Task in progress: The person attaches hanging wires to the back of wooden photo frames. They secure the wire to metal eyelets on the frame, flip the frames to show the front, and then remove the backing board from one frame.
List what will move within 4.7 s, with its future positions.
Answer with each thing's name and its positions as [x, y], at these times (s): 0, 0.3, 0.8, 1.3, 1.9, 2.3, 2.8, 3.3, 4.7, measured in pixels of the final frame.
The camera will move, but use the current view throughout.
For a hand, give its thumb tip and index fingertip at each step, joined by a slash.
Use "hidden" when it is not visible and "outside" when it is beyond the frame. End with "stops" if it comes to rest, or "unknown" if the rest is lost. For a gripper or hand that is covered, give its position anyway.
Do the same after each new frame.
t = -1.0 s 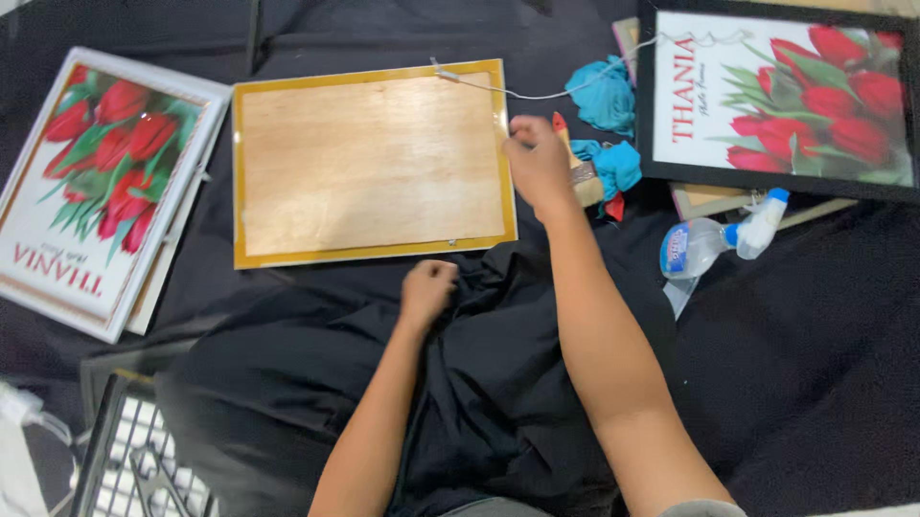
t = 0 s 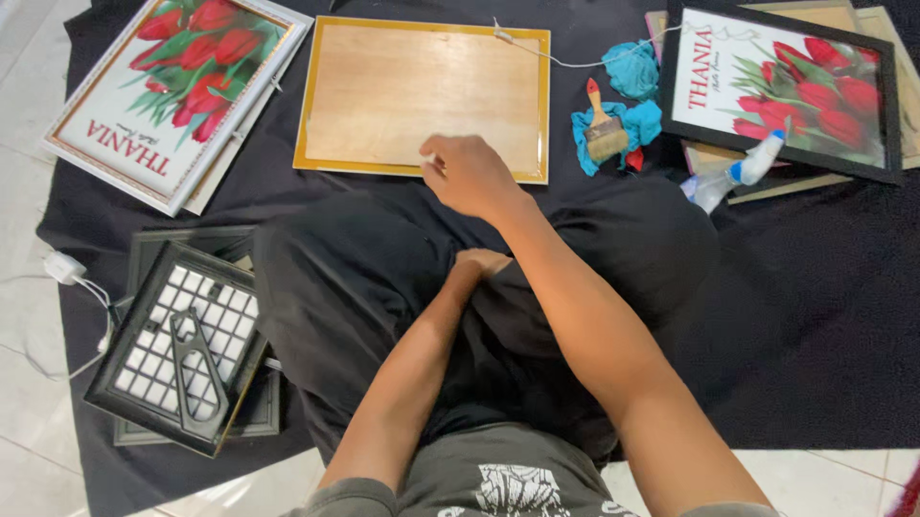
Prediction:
plywood backing board: [424, 98] [424, 98] [424, 110] [427, 116] [432, 112] [418, 111] [258, 105] [143, 284] [183, 250]
left hand: [526, 256]/[515, 254] [485, 218]/[475, 213] [353, 153]/[320, 147] [338, 144]/[305, 147] [326, 121]/[321, 147] [305, 126]/[310, 153] [157, 201]/[167, 210] [135, 392]/[146, 393] [343, 157]/[305, 159]
right hand: [427, 166]/[426, 154] [474, 134]/[468, 125] [529, 122]/[542, 109] [526, 147]/[552, 129] [539, 140]/[562, 132] [536, 120]/[555, 131] [536, 89]/[539, 106] [522, 130]/[531, 138] [550, 142]/[577, 138]

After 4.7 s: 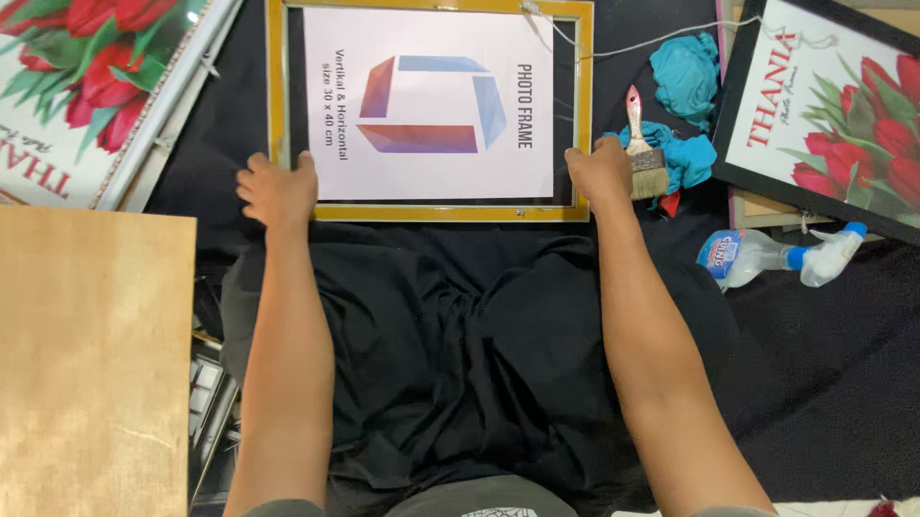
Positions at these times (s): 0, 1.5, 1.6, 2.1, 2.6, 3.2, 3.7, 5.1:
printed PHOTO FRAME paper sheet: [428, 105] [424, 83] [429, 84] [351, 96] [24, 331] [43, 349] stops
paintbrush with red-tipped handle: [643, 154] [538, 128] [551, 132] [567, 215] [522, 193] [505, 198] [472, 187] [426, 153]
left hand: [307, 155]/[256, 154] [377, 170]/[336, 156] [375, 164]/[341, 154] [280, 158]/[270, 138] [101, 422]/[54, 416] [217, 287]/[162, 279] [319, 123]/[276, 120] [318, 122]/[296, 127]
right hand: [570, 150]/[601, 144] [537, 100]/[533, 107] [549, 113]/[540, 104] [542, 171]/[540, 166] [523, 144]/[517, 158] [506, 151]/[504, 164] [486, 158]/[483, 163] [447, 137]/[449, 137]

